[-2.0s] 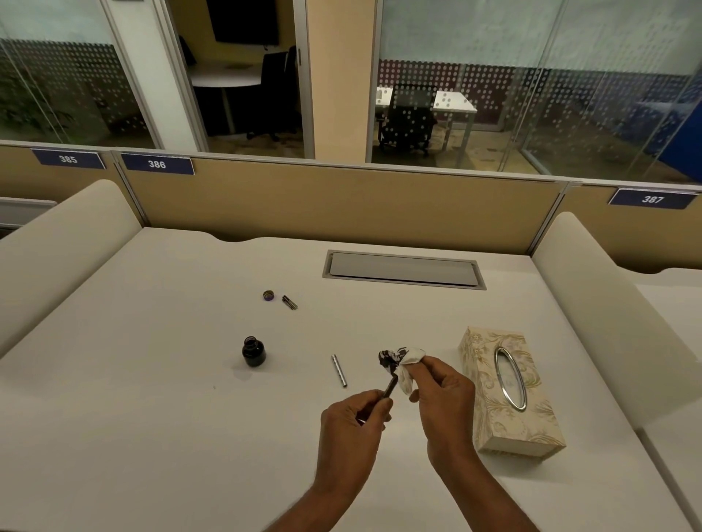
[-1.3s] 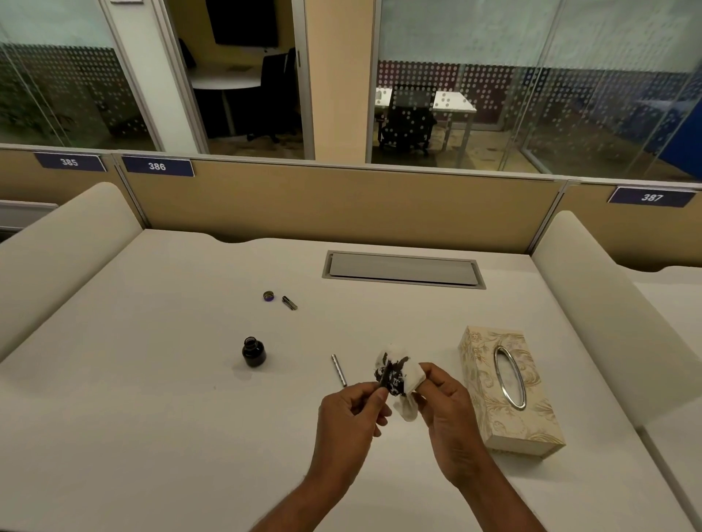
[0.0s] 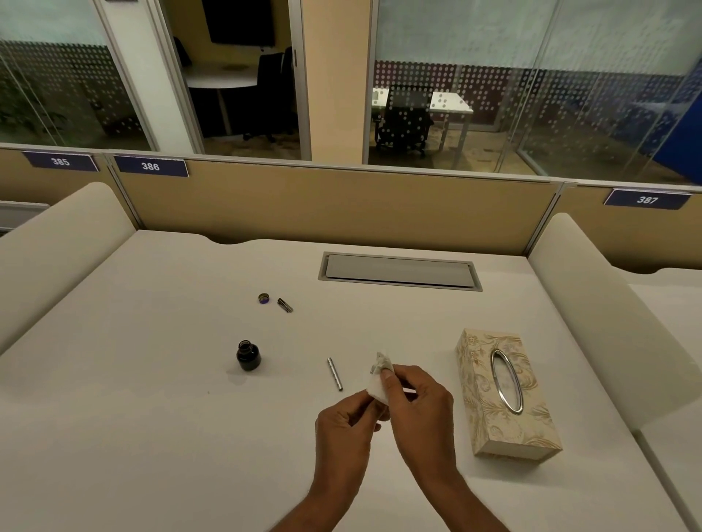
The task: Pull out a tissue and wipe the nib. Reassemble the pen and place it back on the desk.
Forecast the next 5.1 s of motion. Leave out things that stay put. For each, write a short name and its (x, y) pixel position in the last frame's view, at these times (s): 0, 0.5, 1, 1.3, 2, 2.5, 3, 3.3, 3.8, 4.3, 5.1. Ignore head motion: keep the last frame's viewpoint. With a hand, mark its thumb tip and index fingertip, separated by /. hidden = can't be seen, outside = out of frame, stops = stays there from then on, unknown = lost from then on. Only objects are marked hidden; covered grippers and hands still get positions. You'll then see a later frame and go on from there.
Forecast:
ink-stained white tissue: (380, 376) (376, 381) (370, 383) (370, 383) (352, 383) (339, 378) (288, 408) (275, 414) (294, 440) (318, 458) (280, 421)
black pen nib section with red-tipped converter: hidden hidden hidden hidden hidden (310, 399) (282, 372) (275, 374) (289, 386) (313, 416) (285, 374)
left hand: (380, 397)/(394, 385) (373, 400)/(378, 384) (365, 401)/(374, 388) (364, 399)/(376, 391) (346, 399)/(358, 391) (308, 392)/(322, 389) (280, 365)/(299, 360) (278, 368)/(290, 363) (294, 376)/(307, 376) (313, 399)/(328, 408) (283, 368)/(294, 365)
right hand: (387, 371)/(379, 371) (379, 370)/(378, 380) (374, 374)/(371, 374) (376, 371)/(370, 373) (359, 371)/(353, 376) (348, 366)/(340, 374) (294, 400)/(291, 397) (277, 402)/(274, 402) (277, 429)/(294, 389) (308, 468)/(324, 430) (337, 384)/(342, 380)

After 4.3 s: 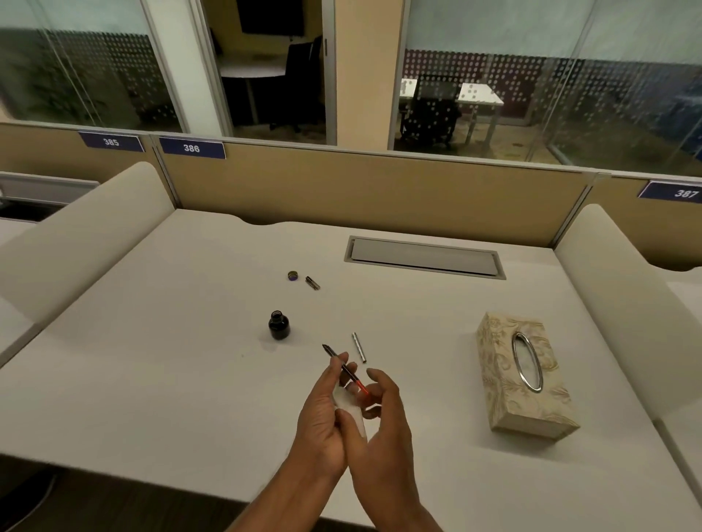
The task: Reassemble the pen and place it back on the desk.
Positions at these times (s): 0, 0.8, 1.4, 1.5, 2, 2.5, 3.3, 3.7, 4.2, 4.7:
ink-stained white tissue: (350, 406) (313, 378) (309, 372) (310, 370) (320, 359) (336, 358) (339, 359) (342, 364) (350, 371) (348, 377)
black pen nib section with red-tipped converter: (346, 370) (318, 337) (313, 332) (313, 329) (317, 319) (327, 320) (330, 320) stops
silver pen barrel: (359, 348) (359, 348) (356, 339) (354, 338) (363, 341) (372, 348) (378, 351) (371, 355) (365, 351) (357, 344)
left hand: (346, 355)/(360, 364) (316, 331)/(325, 331) (312, 327)/(318, 325) (312, 324)/(317, 322) (315, 315)/(323, 310) (325, 317)/(335, 310) (323, 315)/(338, 309) (326, 319)/(340, 313) (338, 326)/(351, 319) (345, 330)/(360, 322)
right hand: (341, 413)/(359, 378) (362, 354)/(367, 351) (362, 355)/(359, 357) (361, 354)/(357, 354) (375, 360)/(375, 349) (382, 371)/(380, 360) (390, 374)/(385, 365) (382, 376)/(375, 368) (378, 372)/(371, 363) (371, 365)/(364, 357)

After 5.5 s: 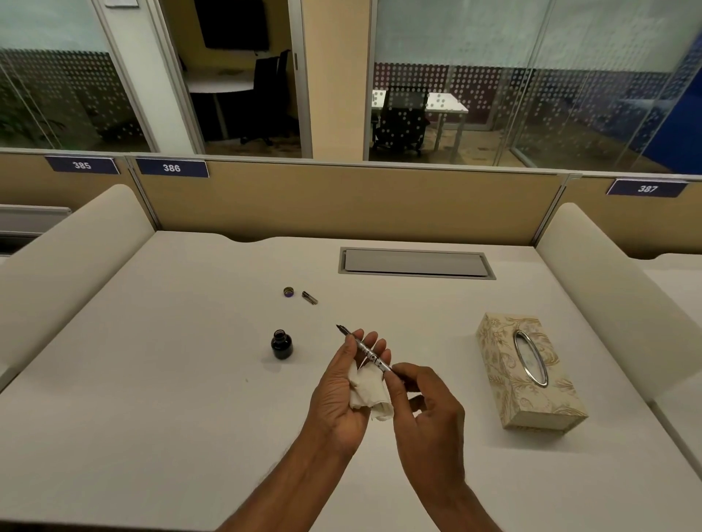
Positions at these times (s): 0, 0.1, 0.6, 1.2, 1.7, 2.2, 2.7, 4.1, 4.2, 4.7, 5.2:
left hand: (363, 343)/(375, 336) (361, 343)/(372, 335) (355, 346)/(368, 337) (349, 342)/(362, 333) (350, 342)/(363, 332) (350, 339)/(363, 330) (351, 342)/(365, 332) (356, 344)/(365, 335) stops
right hand: (390, 378)/(388, 373) (386, 379)/(387, 373) (387, 375)/(386, 364) (382, 374)/(384, 359) (389, 364)/(384, 360) (384, 366)/(382, 356) (393, 360)/(387, 356) (387, 371)/(383, 363) stops

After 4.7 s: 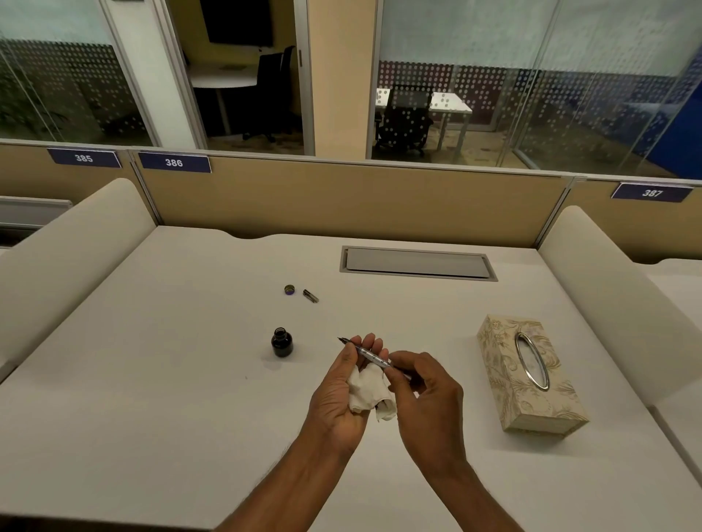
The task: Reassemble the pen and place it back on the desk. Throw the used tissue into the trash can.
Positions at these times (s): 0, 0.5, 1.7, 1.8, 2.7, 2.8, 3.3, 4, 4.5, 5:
ink-stained white tissue: (372, 392) (367, 393) (323, 393) (321, 394) (315, 401) (316, 403) (317, 411) outside outside outside
left hand: (358, 348)/(367, 340) (358, 349)/(368, 343) (325, 376)/(326, 357) (323, 377)/(325, 357) (316, 382)/(320, 364) (316, 381)/(319, 364) (315, 381)/(315, 365) (399, 528)/(399, 496) outside outside
right hand: (390, 370)/(385, 359) (387, 369)/(384, 364) (373, 369)/(372, 365) (373, 371)/(371, 367) (373, 385)/(371, 368) (371, 383)/(371, 367) (345, 382)/(340, 385) outside outside outside

